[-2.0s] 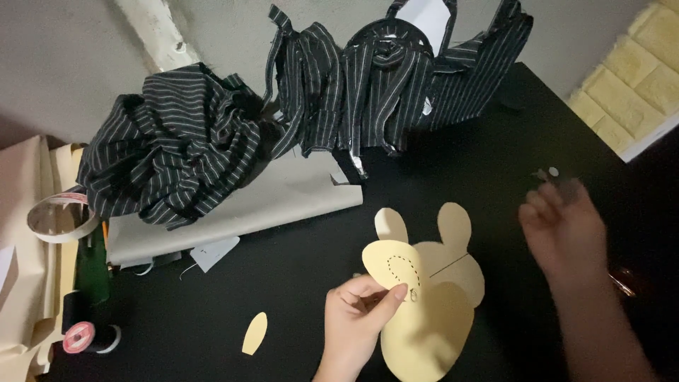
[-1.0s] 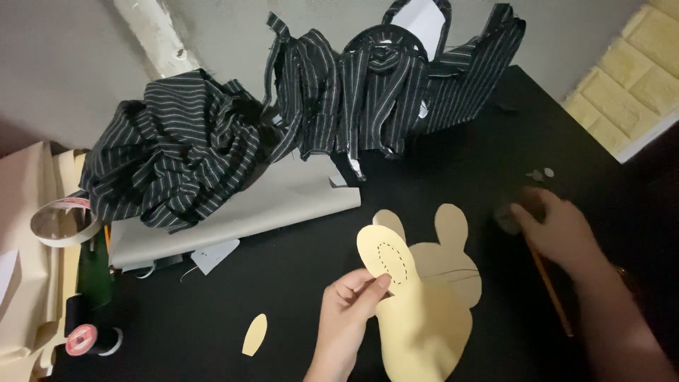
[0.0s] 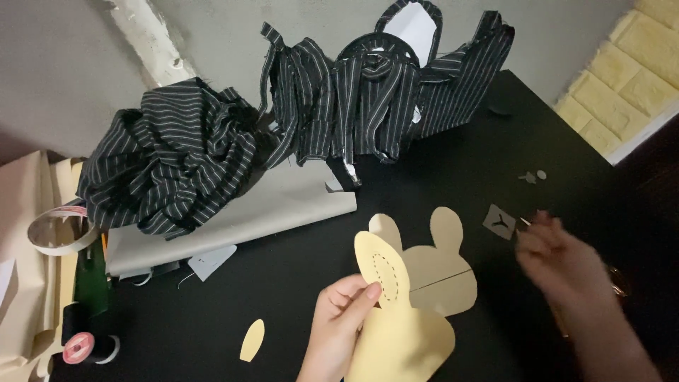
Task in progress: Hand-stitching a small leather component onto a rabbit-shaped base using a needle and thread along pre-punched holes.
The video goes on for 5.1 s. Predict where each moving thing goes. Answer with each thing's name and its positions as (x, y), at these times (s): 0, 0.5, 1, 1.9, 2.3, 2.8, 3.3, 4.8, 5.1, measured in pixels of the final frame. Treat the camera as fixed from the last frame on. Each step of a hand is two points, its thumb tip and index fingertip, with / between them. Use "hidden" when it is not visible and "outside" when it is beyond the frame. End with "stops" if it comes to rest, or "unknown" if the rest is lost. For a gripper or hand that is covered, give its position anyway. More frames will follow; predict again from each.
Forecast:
yellow rabbit-shaped leather piece with stitched ear: (398, 324) (407, 326) (390, 323) (401, 294) (399, 292) (402, 288) (401, 288) (431, 312) (423, 310)
sewing needle with black thread: (527, 224) hidden hidden (439, 283) (417, 296) (420, 285) (409, 289) hidden hidden
left hand: (379, 287)/(394, 290) (384, 296)/(395, 293) (401, 306)/(388, 272) (388, 280)/(392, 276) (389, 284)/(393, 276) (393, 287)/(393, 283) (396, 291)/(394, 282) (411, 317)/(414, 307) (395, 308)/(404, 304)
right hand: (556, 224)/(554, 212) (460, 273)/(444, 241) (390, 314)/(405, 308) (444, 290)/(436, 267) (432, 303)/(423, 297) (435, 305)/(417, 287) (422, 315)/(414, 309) unknown

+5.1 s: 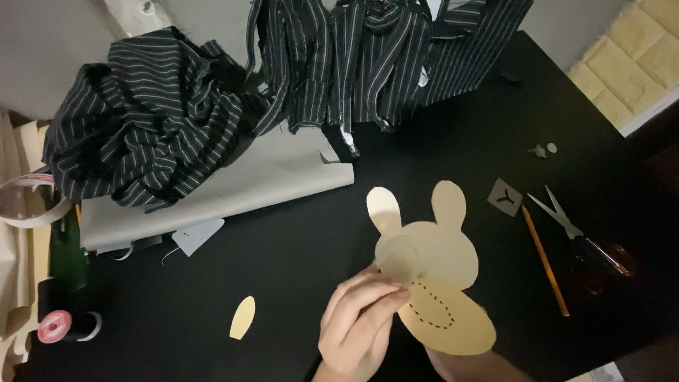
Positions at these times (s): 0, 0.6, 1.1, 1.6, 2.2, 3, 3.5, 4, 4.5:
yellow rabbit-shaped leather piece with stitched ear: (430, 299) (426, 286) (433, 301) (437, 311) (439, 323) (437, 312) (427, 317) (435, 316) (440, 324)
small gray square with Y-shaped cutout: (505, 197) (505, 197) (502, 196) (437, 264) (433, 291) (437, 264) (430, 278) (431, 280) (431, 285)
left hand: (397, 296)/(407, 292) (386, 283)/(405, 285) (391, 286)/(414, 291) (398, 287)/(419, 294) (412, 290)/(421, 299) (406, 290)/(423, 299) (402, 289)/(417, 293) (401, 287)/(419, 295) (416, 289)/(426, 296)

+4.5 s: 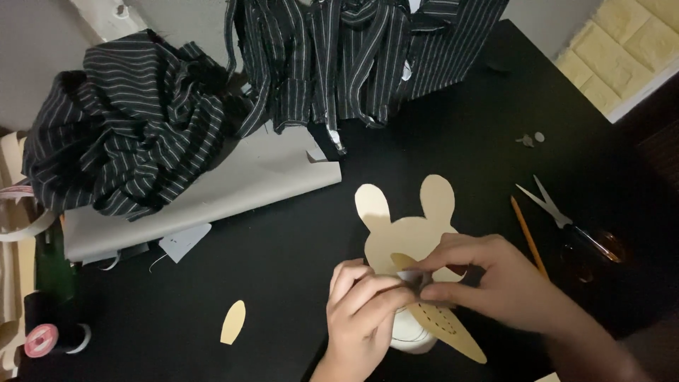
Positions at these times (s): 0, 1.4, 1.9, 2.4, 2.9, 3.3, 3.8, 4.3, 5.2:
yellow rabbit-shaped leather piece with stitched ear: (424, 318) (409, 302) (406, 305) (393, 270) (399, 290) (398, 328) (377, 338) (407, 339) (391, 284)
small gray square with Y-shaped cutout: (416, 280) (535, 153) (530, 159) (494, 176) stops
sewing needle with black thread: hidden (551, 142) (535, 147) (478, 217) (478, 217) hidden hidden hidden (458, 245)
left hand: (400, 285)/(411, 291) (397, 286)/(397, 280) (394, 285)/(397, 275) (385, 270)/(389, 258) (395, 283)/(401, 270) (381, 303)/(391, 284) (357, 303)/(376, 267) (392, 296)/(374, 289) (369, 261)/(386, 263)
right hand: (423, 298)/(409, 276) (541, 151)/(543, 148) (530, 156)/(529, 150) (433, 248)/(416, 254) (405, 259)/(397, 254) (473, 205)/(440, 204) (506, 215)/(480, 200) (383, 323)/(393, 296) (481, 242)/(461, 220)

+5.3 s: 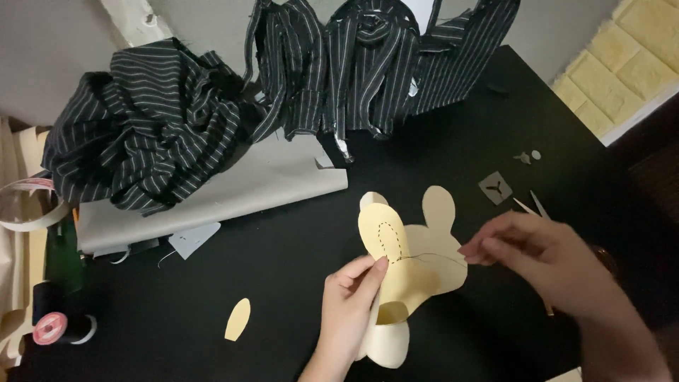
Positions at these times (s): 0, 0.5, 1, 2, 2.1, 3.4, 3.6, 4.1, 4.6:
yellow rabbit-shaped leather piece with stitched ear: (403, 281) (392, 280) (395, 284) (415, 293) (418, 288) (411, 302) (413, 305) (416, 321) (426, 324)
small gray square with Y-shaped cutout: (495, 188) (495, 188) (495, 188) (495, 188) (495, 188) (487, 189) (492, 189) (416, 278) (426, 291)
sewing needle with black thread: (463, 255) (415, 272) (410, 273) hidden hidden hidden hidden (414, 284) hidden
left hand: (384, 261)/(399, 265) (387, 261)/(395, 253) (391, 264)/(395, 269) (382, 275)/(406, 275) (386, 274)/(406, 273) (381, 276)/(403, 278) (390, 280)/(406, 278) (402, 293)/(414, 292) (416, 296)/(430, 297)
right hand: (483, 248)/(468, 242) (422, 288)/(413, 290) (417, 290)/(418, 297) (408, 301)/(405, 274) (408, 298)/(407, 272) (487, 187)/(484, 183) (485, 188)/(482, 183) (432, 287)/(414, 267) (444, 296)/(420, 283)

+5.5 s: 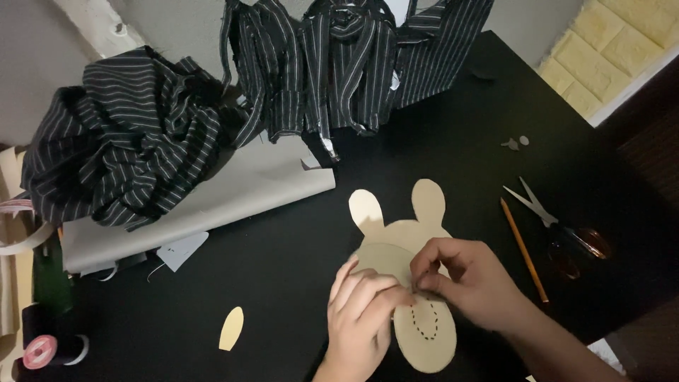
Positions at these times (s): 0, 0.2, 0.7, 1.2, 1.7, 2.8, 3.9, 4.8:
small gray square with Y-shaped cutout: (421, 286) (442, 268) (421, 278) (420, 280) (428, 274) (426, 289) (433, 266) (423, 284)
left hand: (393, 290)/(411, 298) (396, 294)/(412, 299) (392, 284)/(402, 298) (380, 290)/(398, 299) (386, 288)/(404, 300) (395, 293)/(411, 306) (406, 296)/(418, 294) (409, 295)/(415, 298)
right hand: (417, 280)/(418, 282) (438, 253)/(431, 251) (428, 282)/(411, 270) (429, 284)/(417, 270) (433, 276)/(419, 261) (421, 295)/(416, 291) (428, 271)/(423, 267) (419, 295)/(406, 283)

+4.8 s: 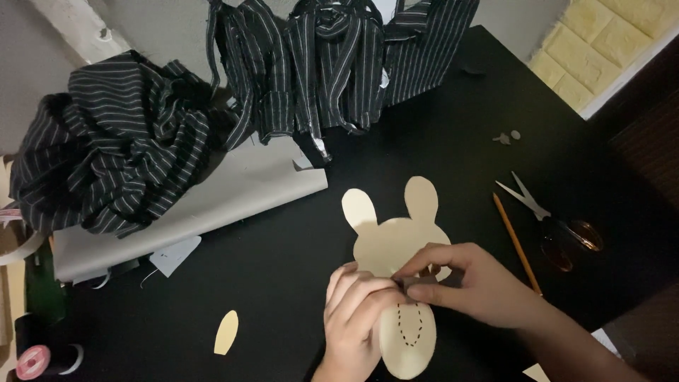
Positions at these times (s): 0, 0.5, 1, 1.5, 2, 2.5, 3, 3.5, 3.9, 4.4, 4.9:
yellow rabbit-shaped leather piece with stitched ear: (403, 320) (404, 306) (404, 279) (395, 274) (391, 283) (396, 280) (361, 269) (375, 301) (376, 303) (381, 298) (360, 332)
small gray square with Y-shaped cutout: (412, 283) (416, 275) (440, 225) (490, 186) (524, 173) (514, 172) (457, 197) (463, 200) stops
sewing needle with black thread: hidden (409, 274) (438, 216) (507, 167) (544, 158) (521, 157) hidden hidden hidden hidden hidden
left hand: (398, 295)/(404, 297) (384, 282)/(405, 287) (397, 291)/(403, 285) (389, 282)/(394, 267) (382, 280)/(386, 265) (369, 270)/(380, 298) (317, 249)/(341, 258) (345, 255)/(355, 254) (319, 248)/(348, 252) (270, 263)/(283, 243) (372, 375)/(359, 339)
right hand: (410, 294)/(397, 282) (409, 273)/(408, 271) (440, 220)/(441, 213) (495, 181)/(498, 173) (515, 197)/(522, 173) (510, 170)/(511, 164) (454, 190)/(461, 166) (386, 260)/(383, 264) (387, 256)/(371, 279) (399, 260)/(408, 276) (437, 284)/(445, 293)

